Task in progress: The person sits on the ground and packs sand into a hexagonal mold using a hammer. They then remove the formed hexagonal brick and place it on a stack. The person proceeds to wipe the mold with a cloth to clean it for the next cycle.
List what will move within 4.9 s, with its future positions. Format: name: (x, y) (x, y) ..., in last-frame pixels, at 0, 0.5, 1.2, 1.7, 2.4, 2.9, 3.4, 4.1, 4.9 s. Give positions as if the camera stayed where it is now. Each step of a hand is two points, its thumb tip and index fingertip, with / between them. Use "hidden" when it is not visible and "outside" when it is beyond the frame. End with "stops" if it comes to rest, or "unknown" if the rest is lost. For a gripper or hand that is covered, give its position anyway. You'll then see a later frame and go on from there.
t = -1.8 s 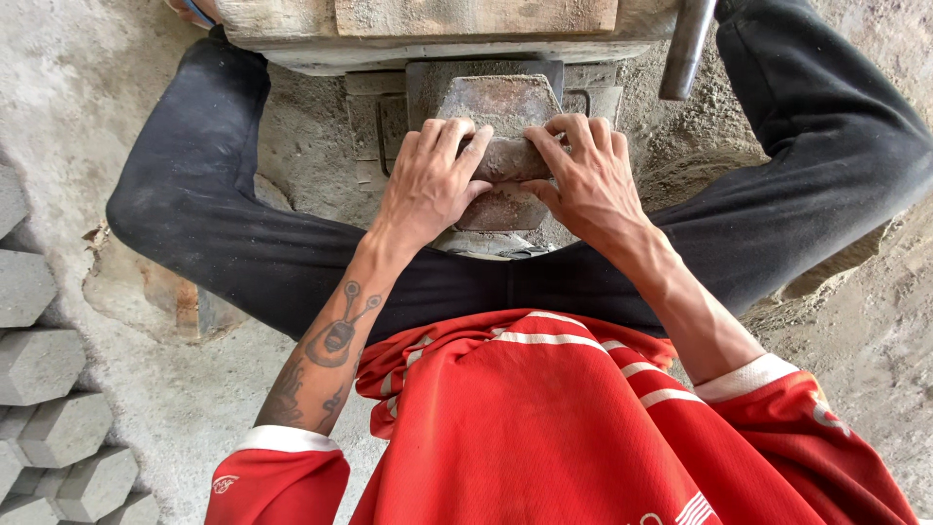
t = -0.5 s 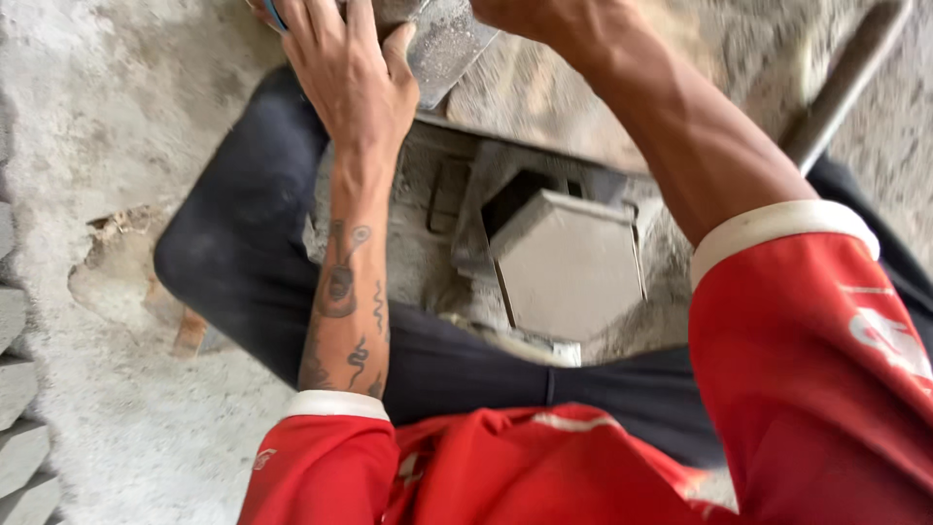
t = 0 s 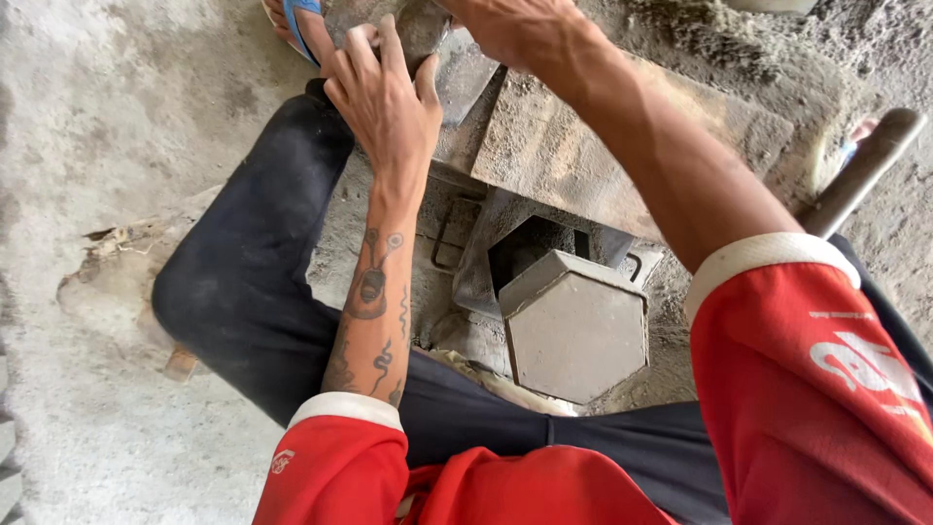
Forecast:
hexagonal metal press lid with handle: (434, 61) (481, 5) stops
fresh hexagonal concrete brick: (576, 330) (576, 330) (576, 330) (563, 352) hidden hidden hidden outside outside
left hand: (438, 63)/(389, 29) (468, 248)/(475, 244) (446, 261)/(465, 262) (477, 285)/(534, 316) unknown

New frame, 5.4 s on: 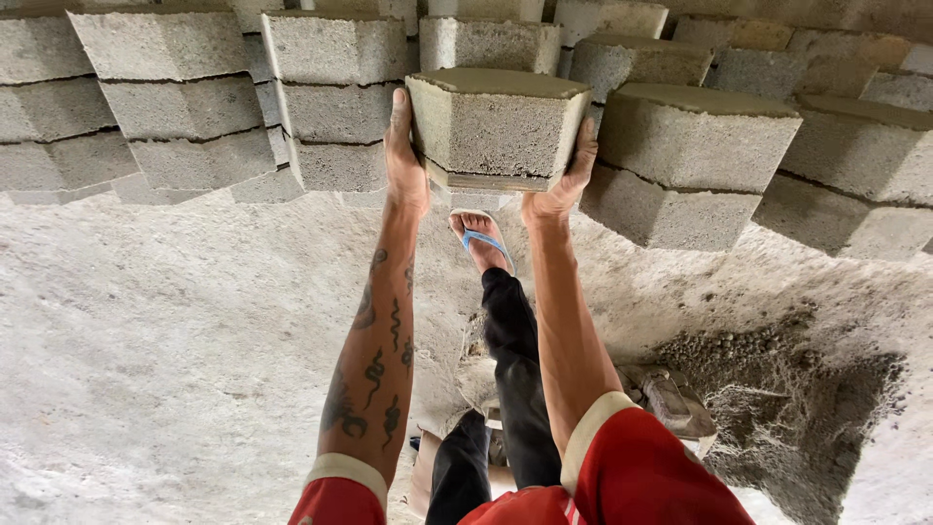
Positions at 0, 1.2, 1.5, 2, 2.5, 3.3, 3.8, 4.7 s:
fresh hexagonal concrete brick: (499, 125) (483, 405) (483, 405) hidden hidden hidden hidden hidden
dark hexagonal base plate: hidden (419, 523) outside outside outside (647, 513) stops
left hand: (399, 106)/(444, 99) outside outside outside outside outside outside (574, 470)/(566, 451)
right hand: (590, 142)/(582, 112) outside outside outside outside outside outside (567, 489)/(567, 485)

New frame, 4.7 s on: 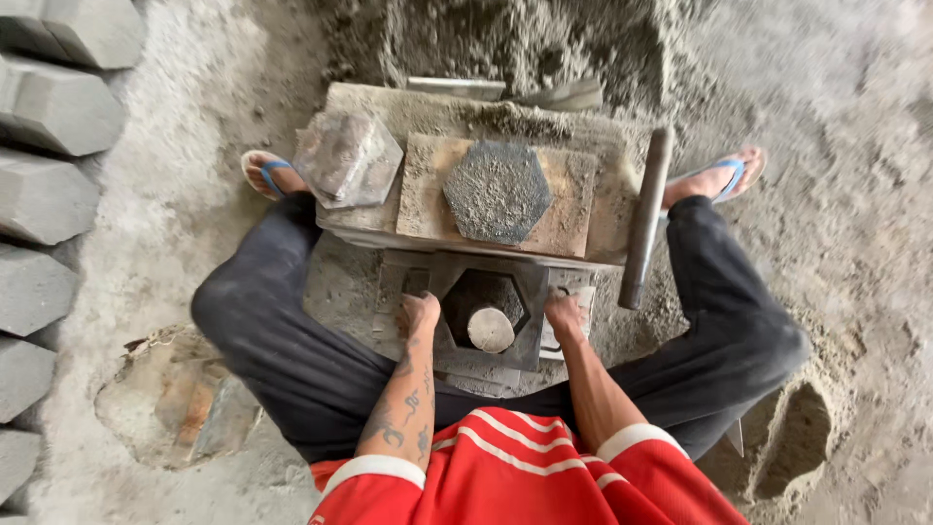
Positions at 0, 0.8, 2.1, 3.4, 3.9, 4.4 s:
dark blue cloth: hidden hidden hidden (654, 521) (902, 389) (630, 248)
left hand: (423, 300)/(402, 305) (405, 282)/(407, 305) (462, 256)/(466, 278) (712, 497)/(691, 482) (889, 388)/(901, 332) (581, 253)/(558, 221)
right hand: (551, 303)/(554, 299) (572, 301)/(574, 315) (542, 268)/(542, 273) outside/(648, 521) (930, 405)/outside (634, 236)/(663, 217)

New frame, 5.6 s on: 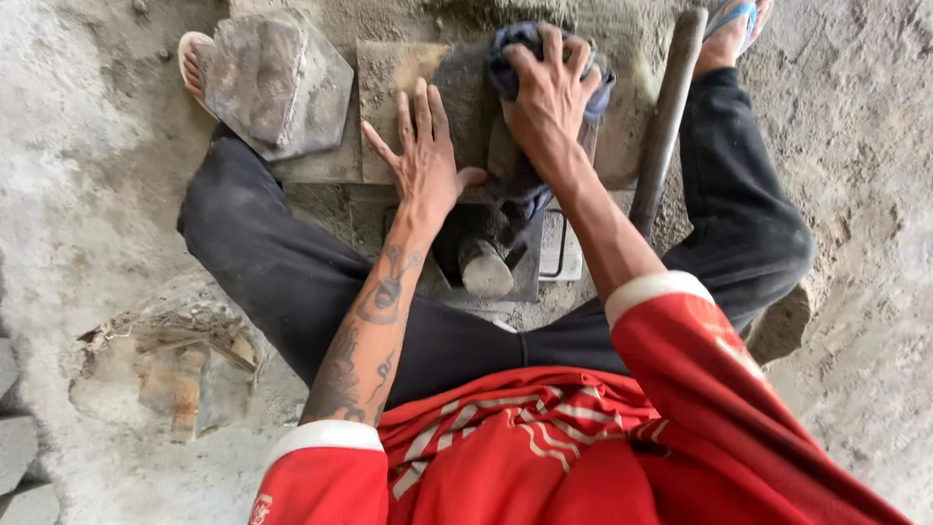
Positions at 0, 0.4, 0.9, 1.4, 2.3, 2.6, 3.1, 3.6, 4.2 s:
dark hexagonal base plate: (481, 109) (486, 118) (491, 124) (499, 113) (492, 117) (500, 121) (501, 120) (507, 123) (489, 119)
dark blue cloth: (542, 102) (539, 112) (546, 117) (587, 191) (528, 110) (544, 132) (548, 130) (570, 215) (570, 208)
left hand: (486, 182)/(430, 99) (487, 184)/(434, 100) (486, 190)/(434, 111) (482, 181)/(441, 118) (487, 194)/(445, 120) (493, 195)/(450, 121) (495, 200)/(453, 123) (503, 200)/(452, 121) (470, 170)/(433, 112)
right hand: (509, 104)/(513, 76) (503, 101)/(505, 73) (520, 86)/(522, 56) (561, 183)/(564, 154) (500, 102)/(489, 76) (513, 145)/(502, 113) (518, 143)/(507, 109) (548, 242)/(528, 210) (547, 209)/(541, 178)

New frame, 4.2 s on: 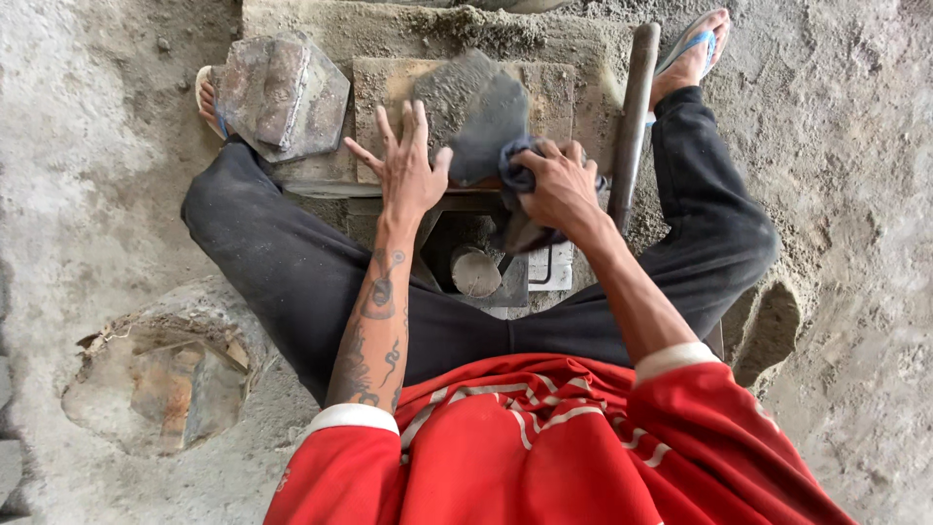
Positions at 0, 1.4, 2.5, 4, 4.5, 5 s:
dark hexagonal base plate: (469, 117) (455, 92) (461, 103) (470, 117) (471, 109) (476, 104)
dark blue cloth: (545, 187) (510, 93) (529, 171) (547, 109) (553, 139) (525, 131)
left hand: (452, 157)/(416, 105) (450, 156)/(404, 91) (468, 161)/(400, 90) (465, 173)/(406, 103) (480, 176)/(424, 112) (464, 165)/(424, 97)
right hand: (523, 188)/(517, 161) (476, 84)/(478, 62) (503, 178)/(492, 149) (537, 97)/(522, 54) (530, 154)/(529, 98) (483, 177)/(513, 102)

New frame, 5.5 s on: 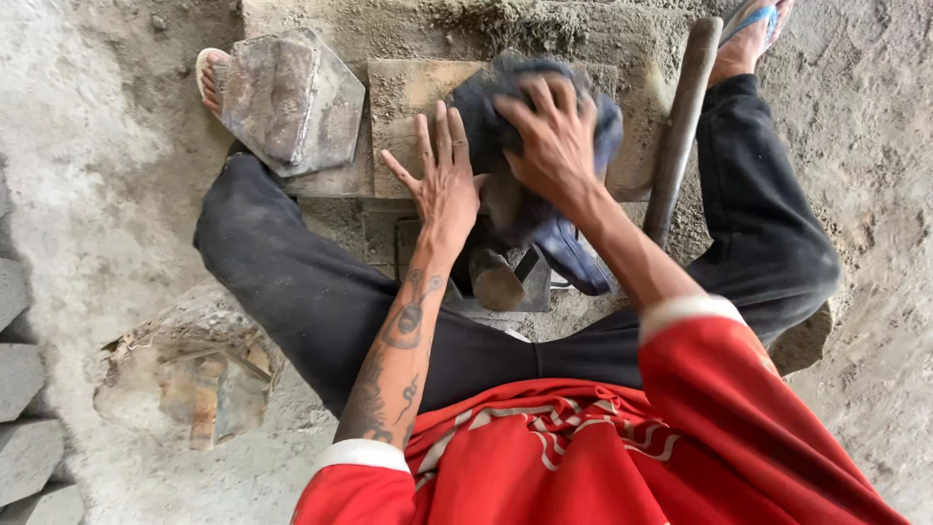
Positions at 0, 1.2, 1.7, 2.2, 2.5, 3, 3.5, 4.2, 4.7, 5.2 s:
dark hexagonal base plate: (507, 124) (500, 100) (499, 108) (504, 114) (503, 121) (506, 123) (510, 134) (509, 130) (509, 139) (510, 141)
dark blue cloth: (551, 149) (569, 150) (557, 142) (556, 195) (592, 193) (560, 272) (562, 178) (569, 173) (582, 172) (588, 155)
left hand: (467, 180)/(453, 117) (488, 178)/(452, 106) (475, 184)/(453, 108) (483, 188)/(452, 111) (483, 198)/(454, 116) (486, 197)/(452, 117) (489, 190)/(465, 128) (489, 191)/(466, 129) (490, 192)/(465, 133) (489, 191)/(448, 134)
right hand: (507, 151)/(499, 106) (521, 166)/(523, 117) (516, 131)/(518, 93) (508, 209)/(512, 179) (557, 172)/(565, 138) (528, 283)/(523, 255) (527, 168)/(537, 123) (519, 187)/(516, 161) (543, 174)/(547, 146) (549, 150)/(560, 107)

